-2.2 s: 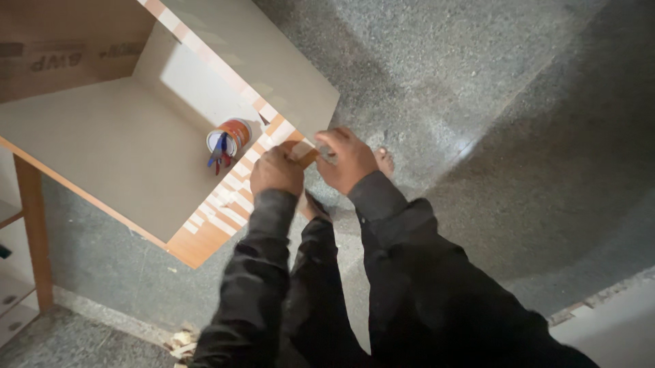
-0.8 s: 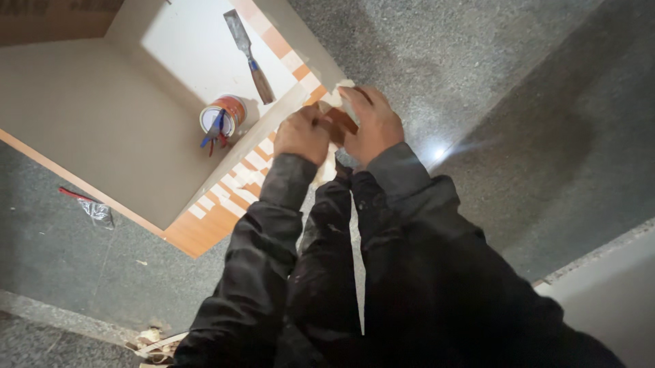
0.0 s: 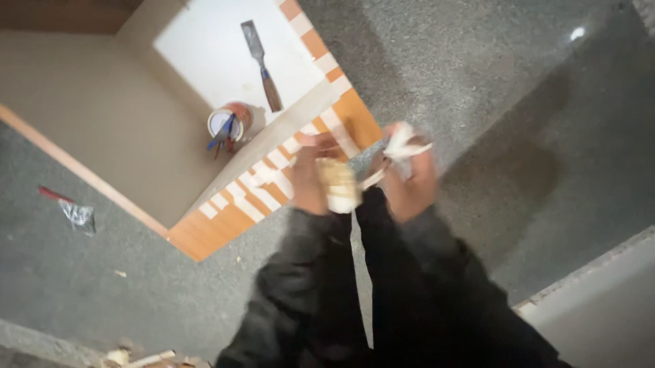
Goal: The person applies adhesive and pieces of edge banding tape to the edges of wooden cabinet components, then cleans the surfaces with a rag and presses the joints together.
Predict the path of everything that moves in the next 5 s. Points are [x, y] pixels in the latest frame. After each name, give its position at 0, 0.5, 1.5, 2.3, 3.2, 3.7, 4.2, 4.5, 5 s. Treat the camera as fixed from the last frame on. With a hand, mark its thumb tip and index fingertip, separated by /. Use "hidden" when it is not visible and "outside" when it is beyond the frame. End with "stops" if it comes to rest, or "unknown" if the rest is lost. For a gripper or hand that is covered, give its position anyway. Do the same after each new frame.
crumpled wad of masking tape: [340, 186] [365, 138] [357, 192] [388, 217] [367, 241] [352, 196] [385, 247] [369, 246] [325, 192]
left hand: [307, 140]/[333, 140] [304, 95]/[309, 88] [335, 178]/[341, 179] [316, 123]/[319, 117] [321, 177]/[321, 168] [335, 204]/[342, 194] [304, 111]/[305, 108] [308, 117]/[312, 116] [302, 166]/[305, 165]
right hand: [391, 165]/[393, 146] [382, 115]/[369, 114] [360, 146]/[357, 159] [401, 191]/[400, 190] [369, 213]/[363, 219] [345, 164]/[352, 178] [377, 230]/[382, 227] [369, 228]/[365, 221] [340, 153]/[334, 168]

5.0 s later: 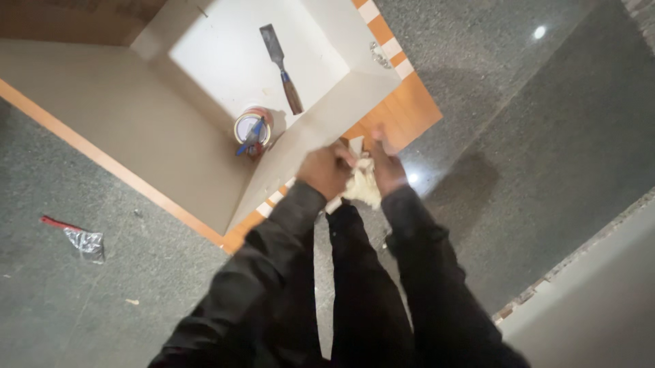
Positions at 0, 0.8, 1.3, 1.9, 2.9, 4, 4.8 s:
crumpled wad of masking tape: [361, 186] [361, 240] [349, 189] [373, 217] [383, 232] [358, 180] [345, 240]
left hand: [346, 159]/[347, 159] [328, 129]/[328, 124] [325, 162]/[326, 158] [341, 171]/[342, 164] [346, 148]/[351, 142] [333, 212]/[327, 205] [299, 185]/[295, 175]
right hand: [377, 145]/[366, 162] [365, 217]/[357, 216] [357, 153]/[352, 164] [379, 186]/[373, 192] [385, 206]/[389, 219] [367, 150]/[369, 154] [338, 228]/[348, 196]

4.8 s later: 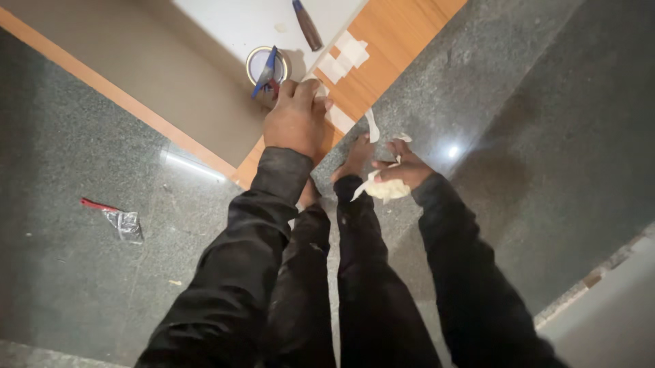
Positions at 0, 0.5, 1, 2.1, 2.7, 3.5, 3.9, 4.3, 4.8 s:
crumpled wad of masking tape: [387, 187] [382, 180] [384, 177] [406, 70] [389, 18] [411, 96] [360, 132] [316, 146] [375, 165]
left hand: [324, 103]/[317, 91] [331, 104]/[322, 98] [342, 150]/[339, 148] [348, 74]/[341, 63] [357, 76]/[356, 66] [301, 33]/[307, 32] [313, 50]/[319, 40] [301, 101]/[293, 127] [338, 68]/[344, 67]
right hand: [377, 172]/[386, 137] [393, 139]/[385, 146] [378, 144]/[380, 150] [433, 19]/[424, 29] outside/[419, 2] [446, 74]/[417, 67] [383, 110]/[377, 95] [319, 134]/[332, 106] [411, 137]/[384, 131]

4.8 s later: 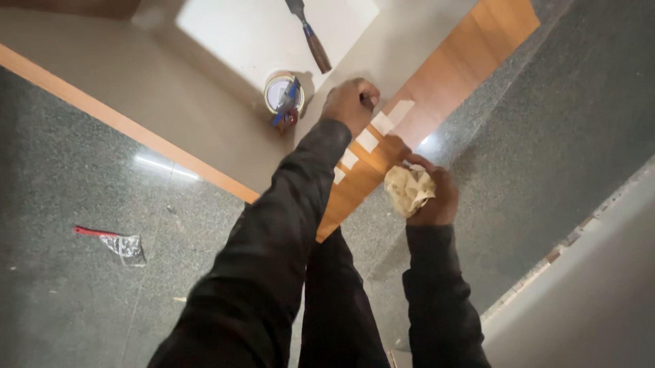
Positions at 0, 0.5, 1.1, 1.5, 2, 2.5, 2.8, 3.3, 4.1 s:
crumpled wad of masking tape: [408, 189] [386, 177] [398, 226] [373, 214] [371, 189] [376, 234] [364, 204] [360, 204] [358, 234]
left hand: [367, 102]/[373, 101] [364, 108]/[361, 110] [344, 125]/[349, 117] [350, 125]/[351, 121] [354, 147]/[350, 151] [338, 136]/[339, 133] [321, 132]/[323, 130] [334, 133]/[335, 133] [326, 145]/[324, 145]
right hand: [440, 168]/[414, 159] [404, 149]/[401, 147] [395, 212]/[388, 188] [385, 184]/[370, 186] [377, 146]/[365, 159] [375, 215]/[368, 191] [366, 165]/[356, 176] [350, 172]/[347, 170] [353, 211]/[346, 201]

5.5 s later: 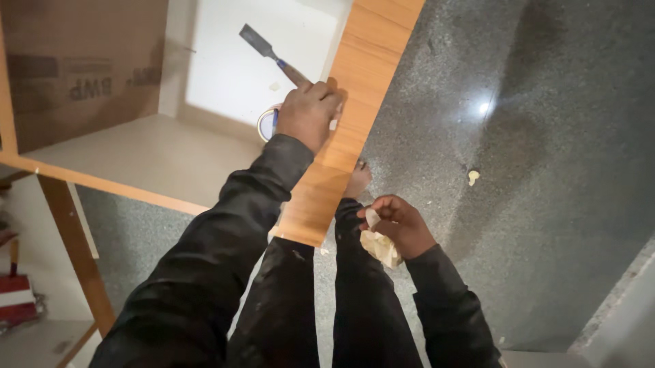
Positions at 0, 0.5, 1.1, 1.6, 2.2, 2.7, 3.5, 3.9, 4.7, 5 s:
crumpled wad of masking tape: [381, 246] [359, 208] [327, 188] [328, 190] [337, 184] [324, 103] [428, 40] outside outside outside
left hand: [330, 110]/[340, 102] [324, 133]/[321, 120] [331, 98]/[337, 94] [338, 104]/[343, 97] [316, 170]/[316, 166] [322, 90]/[325, 82] [377, 49]/[390, 30] outside outside outside
right hand: [374, 223]/[372, 209] [365, 172]/[353, 180] [334, 160]/[328, 153] [339, 165]/[337, 165] [354, 156]/[342, 159] [330, 109]/[333, 85] [391, 6]/[392, 18] outside outside outside

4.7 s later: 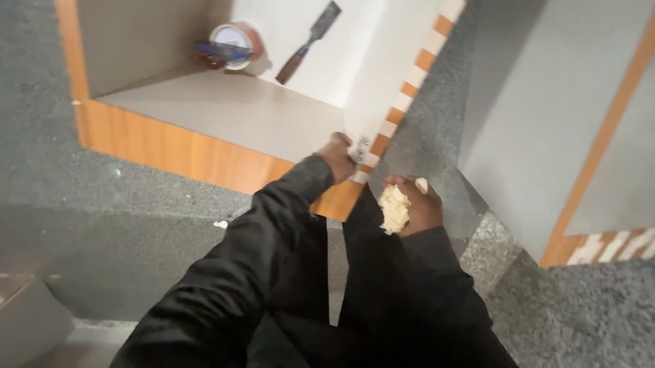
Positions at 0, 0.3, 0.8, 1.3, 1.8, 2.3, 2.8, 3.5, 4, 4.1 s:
crumpled wad of masking tape: [394, 209] [387, 212] [393, 214] [432, 208] [428, 201] [480, 155] [435, 150] [493, 148] [466, 135] [455, 127]
left hand: [355, 162]/[347, 140] [366, 165]/[355, 137] [364, 170]/[365, 166] [378, 148]/[373, 151] [378, 153]/[377, 160] [394, 96]/[394, 105] [402, 128]/[401, 130] [408, 73]/[416, 73] [424, 87]/[428, 97] [426, 110]/[427, 117]
right hand: [403, 183]/[403, 180] [395, 182]/[389, 183] [384, 185]/[387, 196] [437, 181]/[435, 176] [408, 168]/[414, 170] [476, 119]/[471, 122] [415, 106]/[416, 130] [483, 115]/[482, 104] [450, 79]/[452, 117] [436, 89]/[435, 107]

